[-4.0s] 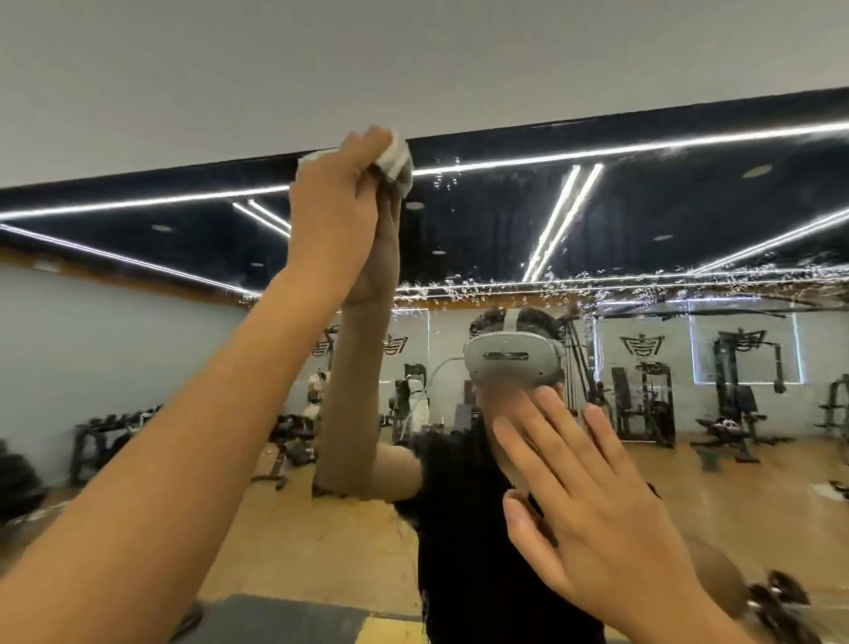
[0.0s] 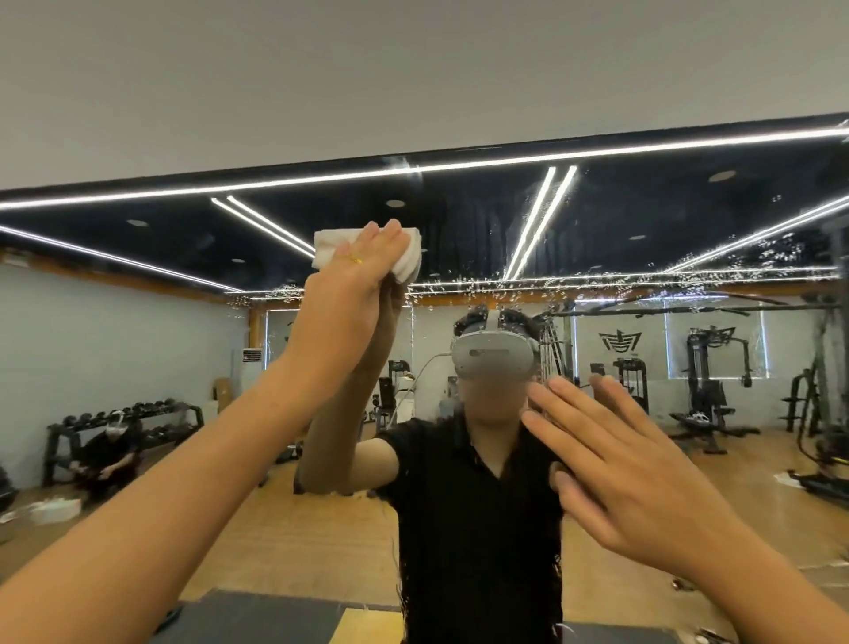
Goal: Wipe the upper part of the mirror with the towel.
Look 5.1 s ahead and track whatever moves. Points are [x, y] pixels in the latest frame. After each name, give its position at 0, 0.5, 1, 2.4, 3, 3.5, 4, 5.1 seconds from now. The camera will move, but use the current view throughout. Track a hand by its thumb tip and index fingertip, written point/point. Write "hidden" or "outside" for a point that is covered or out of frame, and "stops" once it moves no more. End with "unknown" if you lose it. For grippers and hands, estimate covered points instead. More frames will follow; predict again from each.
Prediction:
folded white towel: [367, 252] [386, 212] [404, 213] [411, 221] [441, 243] [448, 267] [452, 214] [463, 233]
left hand: [419, 287]/[382, 226] [391, 245]/[411, 198] [415, 222]/[419, 189] [439, 227]/[444, 188] [457, 245]/[464, 207] [465, 278]/[469, 241] [467, 217]/[473, 182] [485, 243]/[480, 208]
right hand: [556, 469]/[531, 406] [567, 473]/[541, 411] [567, 476]/[542, 415] [568, 471]/[542, 416] [632, 470]/[602, 410] [633, 470]/[603, 408] [634, 470]/[603, 409] [687, 495]/[646, 438]

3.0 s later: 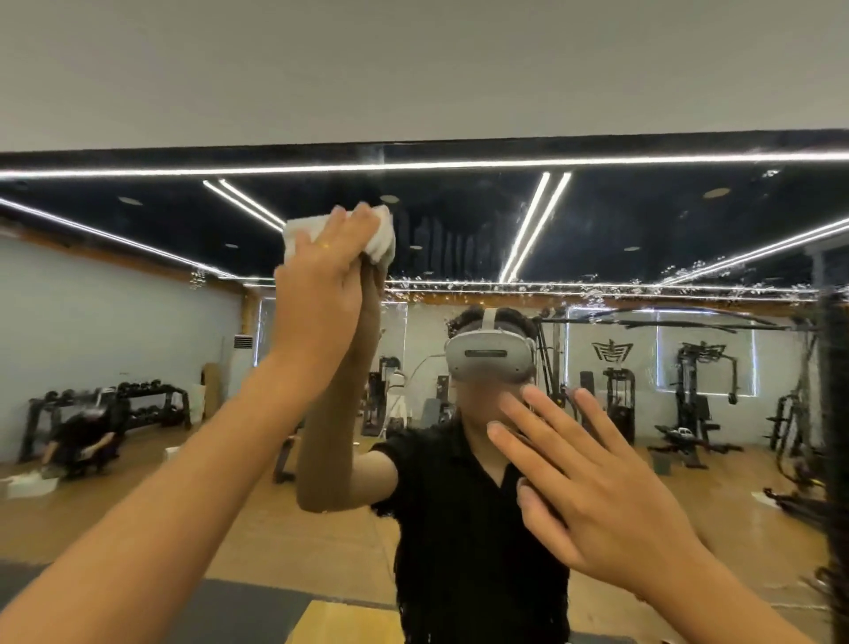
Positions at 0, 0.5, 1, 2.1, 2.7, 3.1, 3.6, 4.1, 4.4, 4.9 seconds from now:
folded white towel: [341, 236] [349, 262] [356, 208] [365, 227] [386, 285] [407, 164] [419, 198] [426, 209] [413, 222] [399, 212]
left hand: [356, 239]/[369, 201] [364, 274]/[374, 237] [369, 211]/[380, 176] [385, 239]/[387, 204] [408, 308]/[415, 269] [413, 177]/[433, 144] [442, 217]/[453, 178] [409, 219]/[415, 162] [368, 392]/[361, 339] [381, 426]/[356, 365]
right hand: [520, 481]/[496, 418] [521, 481]/[499, 416] [522, 481]/[498, 416] [571, 510]/[539, 448] [572, 509]/[540, 449] [573, 511]/[541, 448] [573, 512]/[539, 452] [451, 284]/[426, 220] [421, 262]/[418, 213] [392, 228]/[389, 195]

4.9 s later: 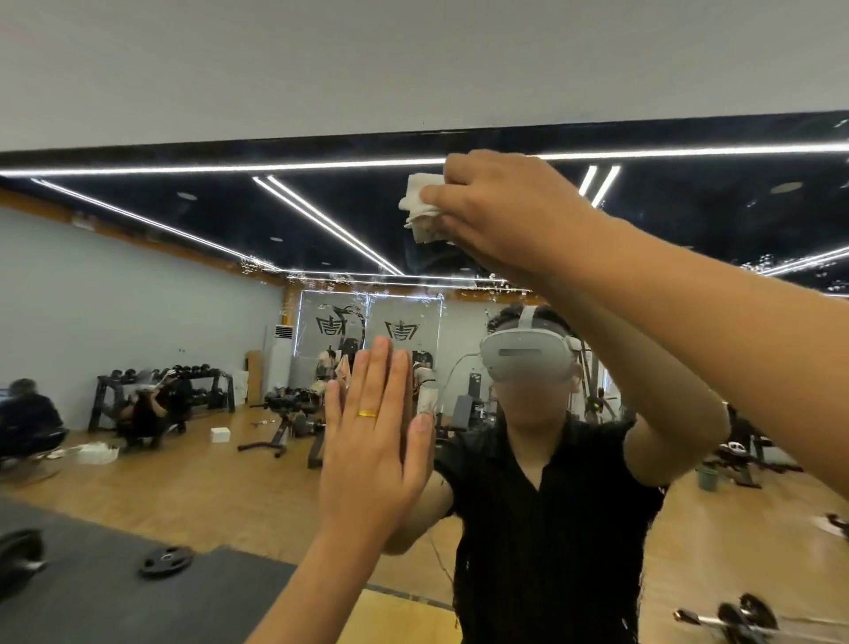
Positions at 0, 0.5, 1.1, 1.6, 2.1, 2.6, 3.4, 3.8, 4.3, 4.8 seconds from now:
folded white towel: [443, 202] [447, 208] [479, 180] [502, 168] [432, 182] [510, 235] [559, 219] [580, 235] [571, 201] [556, 152]
left hand: [418, 413]/[395, 352] [419, 414]/[396, 352] [418, 416]/[397, 353] [417, 418]/[397, 353] [417, 418]/[397, 355] [453, 412]/[435, 344] [550, 399]/[524, 331] stops
right hand: [436, 217]/[434, 184] [454, 239]/[448, 200] [470, 193]/[476, 167] [496, 174]/[502, 143] [425, 197]/[424, 165] [521, 266]/[504, 224] [565, 255]/[548, 204] [587, 290]/[566, 237] [560, 246]/[552, 210] [538, 178]/[530, 159]

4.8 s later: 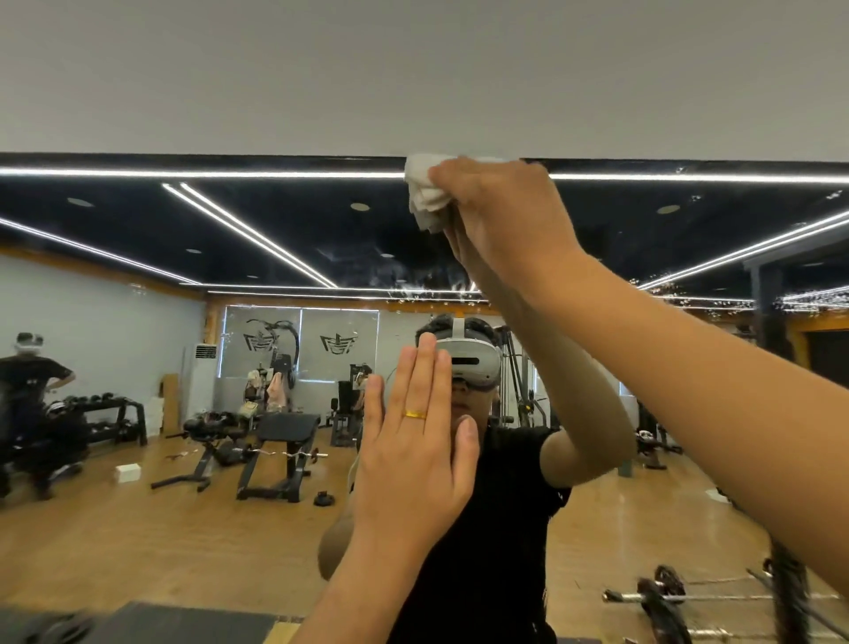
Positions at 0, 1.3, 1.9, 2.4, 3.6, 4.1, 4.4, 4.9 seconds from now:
folded white towel: [454, 183] [475, 248] [480, 249] [486, 242] [516, 233] [420, 257] [352, 258] [489, 244]
left hand: [460, 420]/[435, 353] [460, 315]/[460, 255] [514, 279]/[503, 245] [504, 256]/[500, 219] [534, 257]/[529, 216] [427, 285]/[430, 239] [349, 272]/[345, 231] [503, 265]/[492, 226]
right hand: [438, 207]/[431, 189] [558, 329]/[518, 305] [693, 475]/[661, 415] stops

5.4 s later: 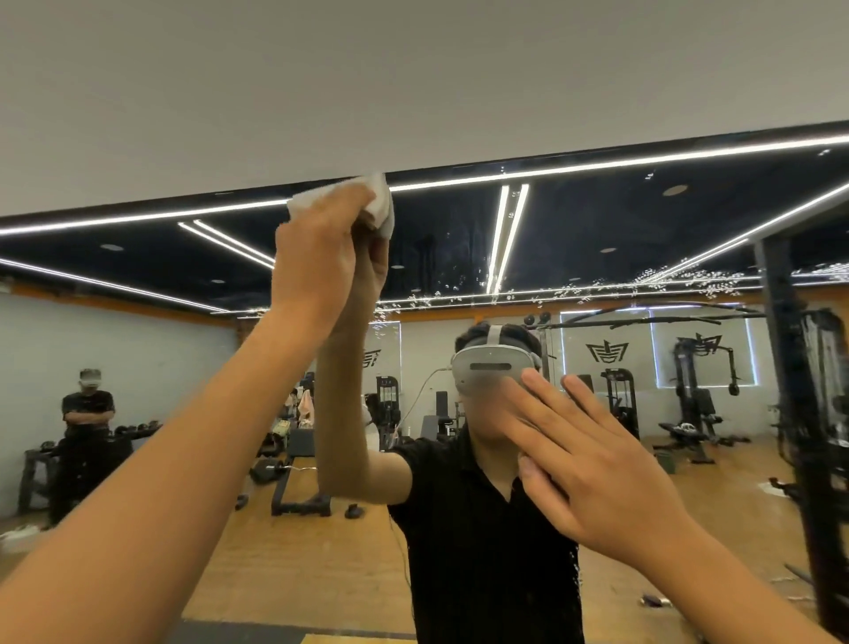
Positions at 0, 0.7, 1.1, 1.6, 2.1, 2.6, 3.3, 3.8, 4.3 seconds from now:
folded white towel: [345, 206] [383, 269] [384, 276] [388, 264] [401, 264] [403, 208] [422, 183] [445, 277] [446, 177]
left hand: [365, 211]/[366, 193] [403, 283]/[405, 254] [415, 289]/[409, 258] [408, 277]/[411, 245] [431, 279]/[438, 232] [429, 217]/[437, 194] [442, 185]/[460, 190] [468, 287]/[465, 253] [458, 172]/[467, 157]
right hand: [523, 455]/[497, 402] [523, 455]/[497, 402] [523, 456]/[498, 403] [522, 456]/[497, 401] [523, 457]/[498, 402] [526, 453]/[498, 401] [527, 453]/[499, 401] [652, 455]/[612, 398] [653, 457]/[616, 397]

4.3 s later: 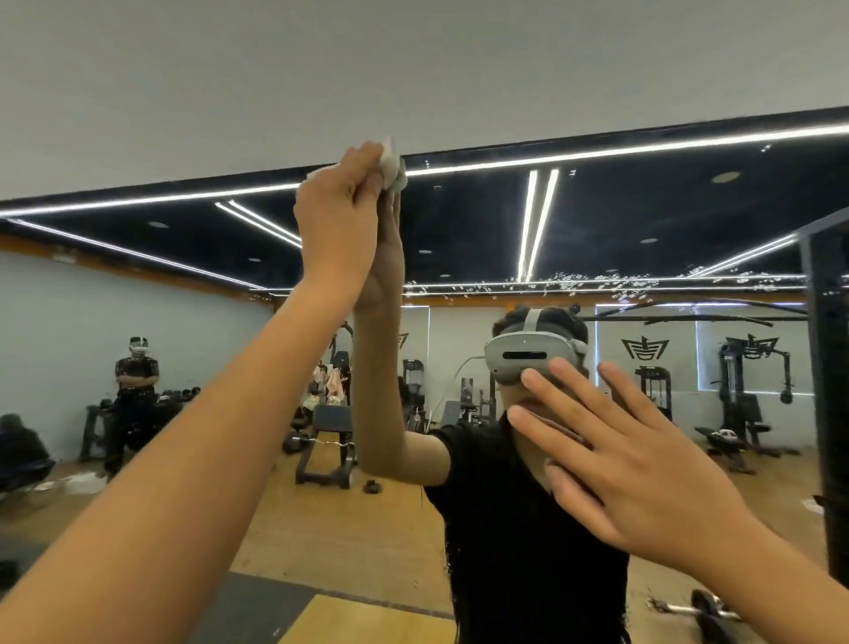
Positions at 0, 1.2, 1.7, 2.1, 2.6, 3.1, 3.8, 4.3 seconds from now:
folded white towel: [363, 171] [333, 180] [387, 250] [286, 268] [408, 243] [413, 177] [417, 188] [423, 272]
left hand: [373, 167]/[387, 150] [338, 185]/[366, 180] [402, 266]/[408, 234] [291, 270]/[298, 246] [430, 250]/[440, 221] [426, 187]/[441, 166] [432, 198]/[452, 180] [435, 285]/[463, 253]

